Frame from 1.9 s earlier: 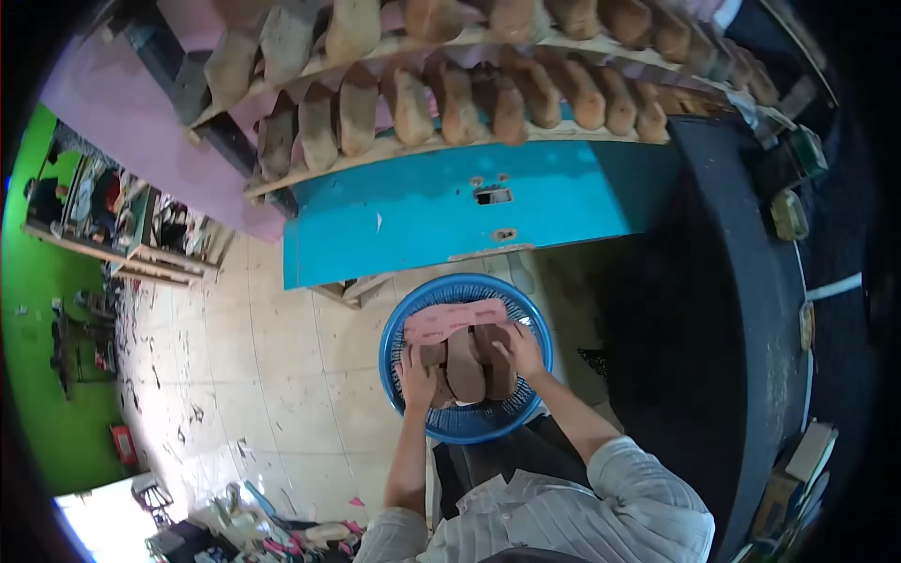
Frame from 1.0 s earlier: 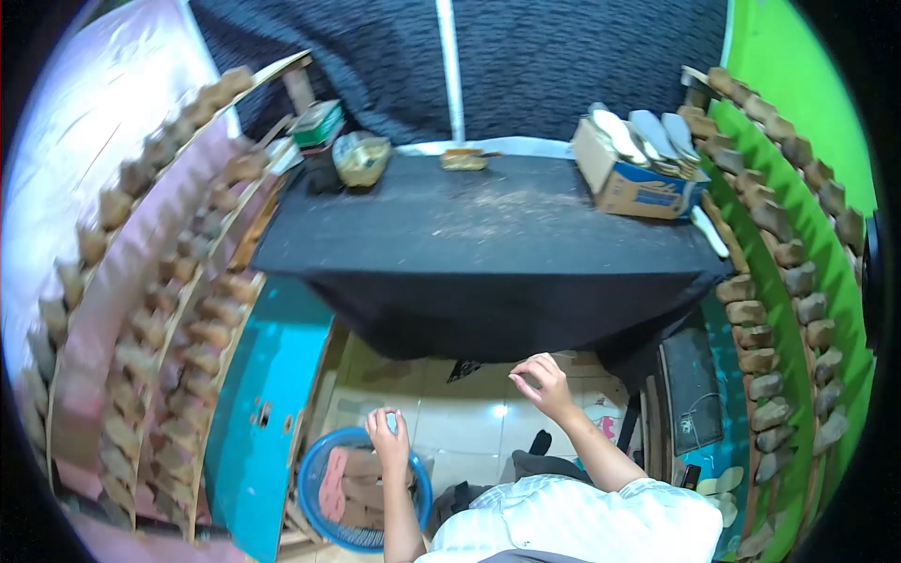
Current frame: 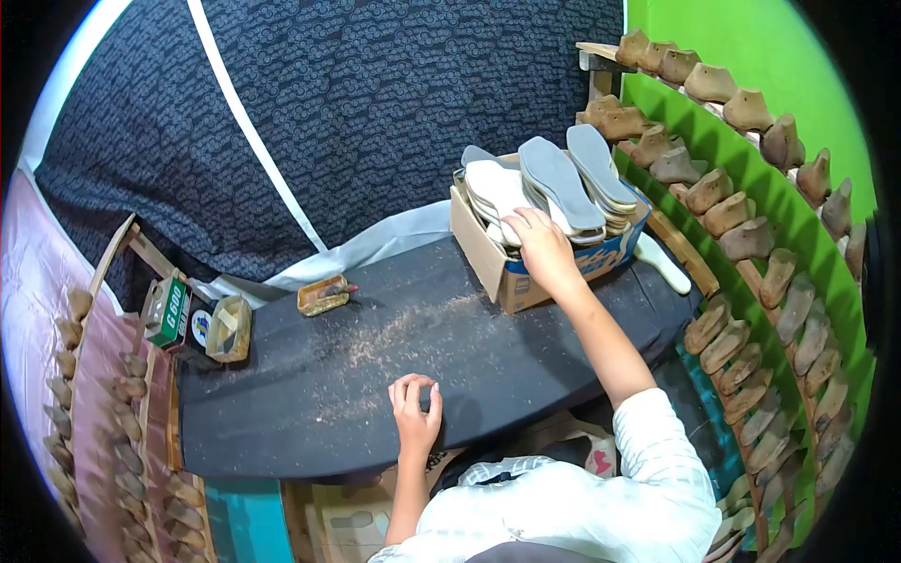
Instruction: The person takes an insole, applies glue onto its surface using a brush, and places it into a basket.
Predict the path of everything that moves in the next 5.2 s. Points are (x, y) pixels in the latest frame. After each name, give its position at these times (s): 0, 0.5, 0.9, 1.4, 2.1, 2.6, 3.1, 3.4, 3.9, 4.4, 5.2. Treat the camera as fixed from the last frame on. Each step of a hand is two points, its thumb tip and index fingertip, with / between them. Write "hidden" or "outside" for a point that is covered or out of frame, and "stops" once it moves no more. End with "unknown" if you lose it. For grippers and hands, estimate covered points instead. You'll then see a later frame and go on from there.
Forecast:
brown insole with white reverse side: (500, 194) (502, 192) (482, 222) (367, 337) (309, 358) (311, 363) (321, 362) (321, 363) (325, 365) (330, 364) (321, 363)
glue brush with red and yellow handle: (339, 290) (339, 290) (339, 290) (339, 290) (339, 290) (327, 286) (301, 300) (309, 323) (313, 329) (315, 329) (333, 316)
left hand: (432, 388)/(430, 385) (431, 371)/(427, 367) (437, 398)/(433, 396) (352, 397)/(352, 393) (263, 364)/(292, 340) (273, 363)/(299, 343) (280, 359)/(315, 342) (281, 361)/(316, 345) (285, 362)/(322, 350) (290, 362)/(329, 351) (282, 365)/(319, 351)
right hand: (524, 234)/(511, 219) (517, 239)/(504, 221) (552, 235)/(544, 219) (409, 324)/(403, 315) (346, 336)/(355, 325) (328, 288)/(329, 279) (305, 306)/(305, 295) (315, 332)/(311, 317) (319, 337)/(318, 321) (318, 336)/(319, 321) (337, 328)/(341, 311)

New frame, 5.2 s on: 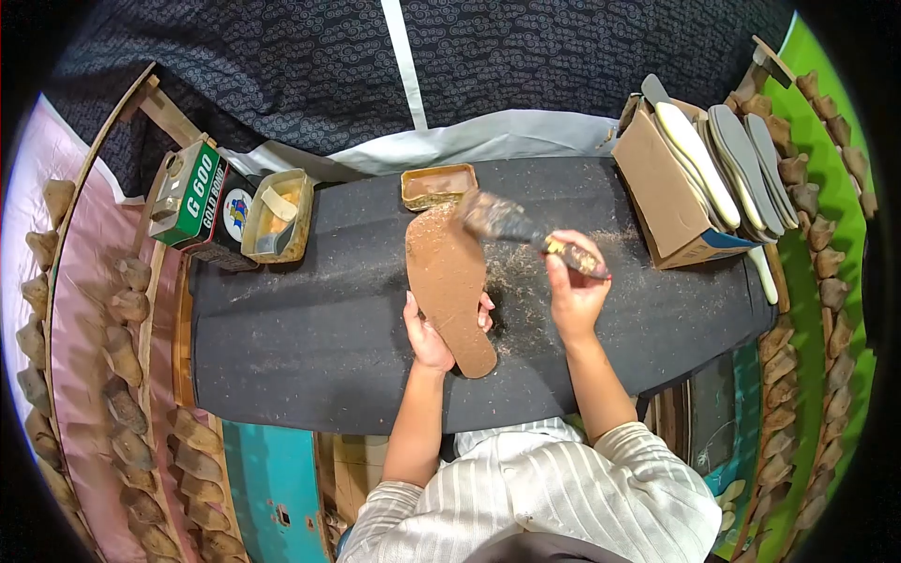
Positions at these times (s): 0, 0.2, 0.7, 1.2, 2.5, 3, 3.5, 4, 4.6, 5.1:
brown insole with white reverse side: (452, 290) (454, 292) (449, 290) (443, 288) (427, 286) (429, 287) (431, 290) (429, 288) (420, 290) (420, 283)
glue brush with red and yellow handle: (538, 238) (500, 269) (526, 237) (517, 264) (465, 181) (450, 282) (441, 302) (454, 320) (469, 335) (472, 179)
left hand: (401, 293)/(470, 277) (405, 293)/(474, 280) (399, 292)/(468, 280) (398, 296)/(459, 276) (385, 296)/(444, 269) (384, 297)/(433, 265) (384, 302)/(421, 276) (389, 296)/(434, 270) (381, 294)/(432, 265) (377, 293)/(426, 262)
right hand: (546, 260)/(556, 235) (510, 290)/(515, 263) (534, 255)/(541, 232) (518, 278)/(529, 256) (459, 181)/(464, 170) (457, 301)/(454, 278) (447, 326)/(448, 303) (461, 337)/(459, 316) (473, 351)/(465, 332) (481, 182)/(479, 170)

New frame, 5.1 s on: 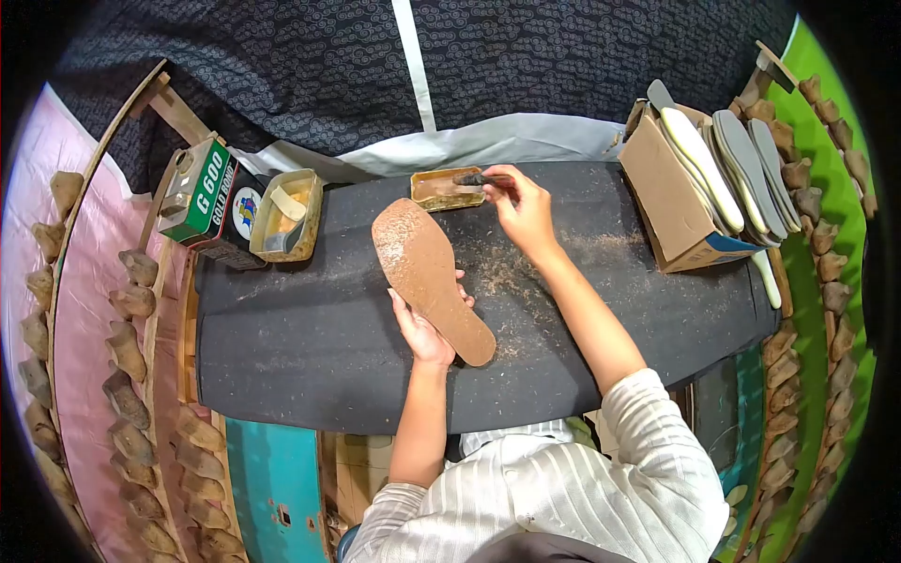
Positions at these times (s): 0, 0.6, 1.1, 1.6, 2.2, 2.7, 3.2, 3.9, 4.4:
glue brush with red and yellow handle: (481, 180) (483, 196) (485, 337) (479, 347) (500, 344) (503, 339) (499, 194) (493, 186) (482, 312)
left hand: (387, 291)/(436, 262) (383, 293)/(430, 264) (388, 292)/(432, 265) (400, 290)/(448, 267) (399, 293)/(442, 268) (390, 295)/(424, 266) (383, 299)/(427, 264) (383, 294)/(424, 263) (380, 297)/(408, 263)
right hand: (490, 184)/(489, 172) (487, 210)/(483, 191) (497, 352)/(483, 330) (487, 359)/(480, 342) (508, 353)/(501, 338) (509, 356)/(502, 338) (517, 205)/(505, 188) (508, 196)/(496, 179) (501, 325)/(481, 310)

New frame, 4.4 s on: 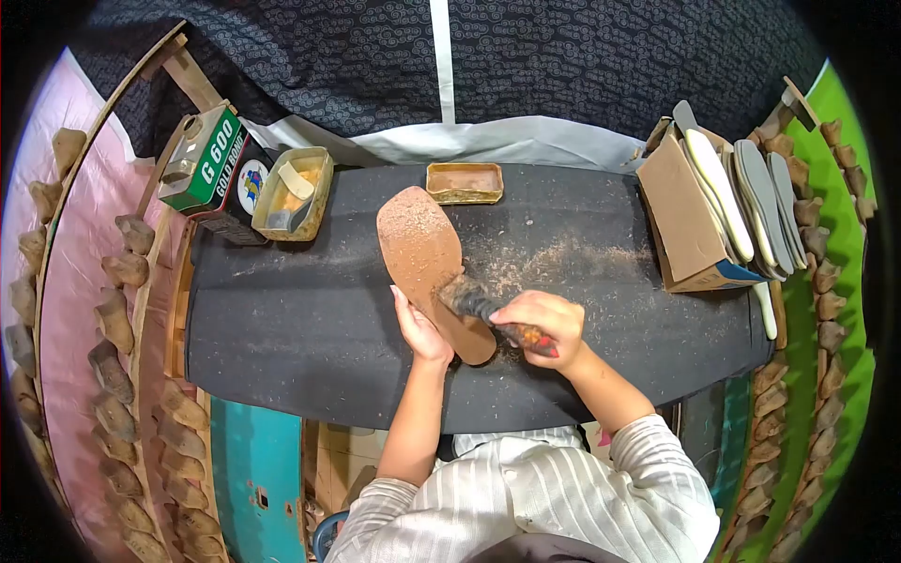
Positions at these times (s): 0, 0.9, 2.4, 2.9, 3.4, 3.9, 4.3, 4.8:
brown insole with white reverse side: (434, 276) (441, 282) (425, 275) (417, 268) (419, 268) (420, 267) (412, 269) (409, 271)
glue brush with red and yellow handle: (497, 317) (504, 299) (524, 192) (472, 168) (466, 278) (465, 324) (478, 351) (481, 363)
left hand: (388, 289)/(420, 256) (396, 285)/(438, 263) (386, 285)/(422, 256) (380, 281)/(410, 252) (389, 283)/(401, 256) (386, 286)/(415, 255) (378, 284)/(412, 255) (373, 282)/(407, 248)
right hand: (515, 331)/(498, 315) (514, 317)/(505, 299) (538, 195)/(529, 185) (484, 164)/(482, 158) (475, 297)/(462, 276) (473, 341)/(467, 322) (481, 363)/(475, 347) (487, 377)/(480, 364)

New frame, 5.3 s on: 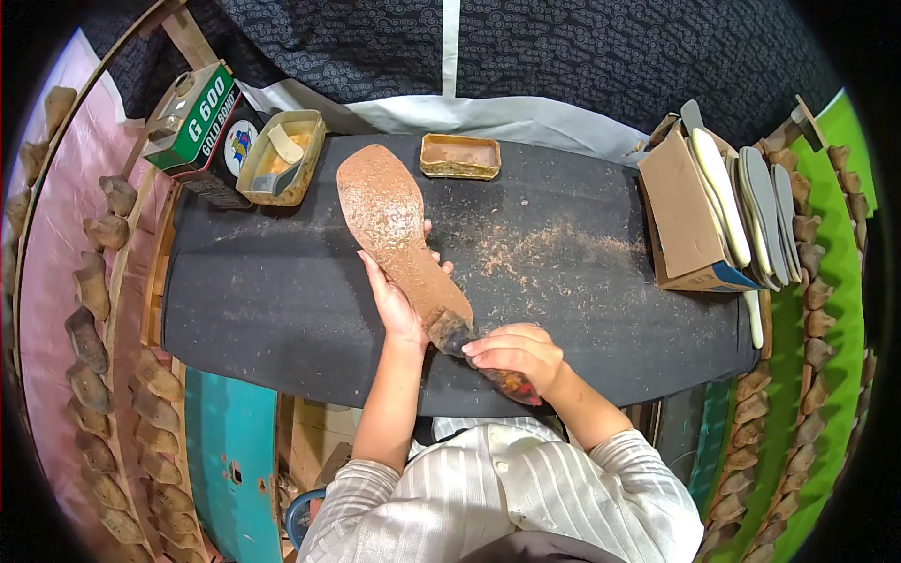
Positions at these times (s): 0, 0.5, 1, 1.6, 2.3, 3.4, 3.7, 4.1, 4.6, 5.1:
brown insole with white reverse side: (400, 241) (394, 244) (403, 242) (397, 241) (398, 240) (394, 242) (397, 243) (428, 244) (413, 242) (389, 247)
glue brush with red and yellow handle: (481, 358) (479, 350) (483, 296) (499, 352) (477, 149) (475, 332) (496, 355) (482, 309) (508, 343) (506, 361)
left hand: (359, 255)/(397, 220) (354, 253)/(390, 218) (363, 250)/(401, 216) (358, 252)/(394, 216) (356, 249)/(408, 228) (355, 254)/(399, 231) (355, 254)/(399, 230) (374, 249)/(429, 230) (367, 251)/(417, 232) (349, 257)/(393, 232)
right hand: (486, 369)/(483, 356) (489, 364)/(484, 351) (488, 311)/(484, 293) (510, 364)/(498, 354) (490, 153)/(485, 142) (481, 347)/(477, 333) (506, 370)/(499, 353) (488, 334)/(486, 314) (514, 358)/(509, 343) (511, 376)/(508, 359)

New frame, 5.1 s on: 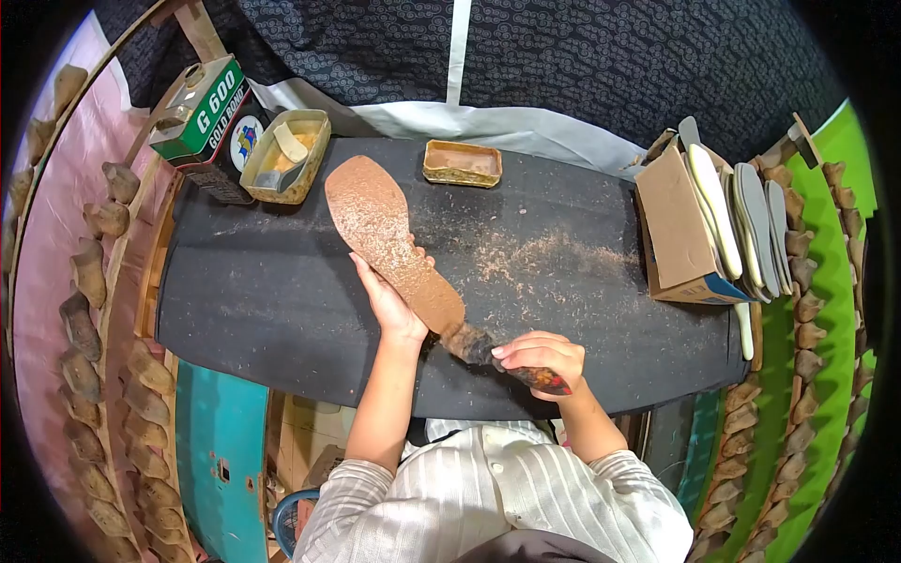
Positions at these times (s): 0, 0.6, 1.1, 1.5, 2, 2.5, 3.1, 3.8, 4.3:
brown insole with white reverse side: (391, 248) (387, 249) (404, 243) (447, 246) (418, 241) (416, 244) (417, 244) (443, 246) (456, 279)
glue brush with red and yellow handle: (505, 360) (489, 354) (515, 327) (522, 255) (484, 357) (530, 178) (499, 160) (507, 170) (507, 170)
left hand: (351, 256)/(396, 233) (348, 258)/(388, 229) (362, 253)/(413, 233) (401, 255)/(456, 243) (373, 251)/(423, 233) (373, 248)/(422, 230) (375, 247)/(422, 232) (393, 252)/(448, 243) (416, 298)/(424, 272)
right hand: (508, 377)/(506, 359) (498, 370)/(493, 354) (527, 347)/(517, 327) (527, 273)/(528, 252) (491, 370)/(484, 357) (547, 173)/(537, 167) (498, 150)/(500, 151) (535, 236)/(536, 226) (469, 303)/(464, 283)

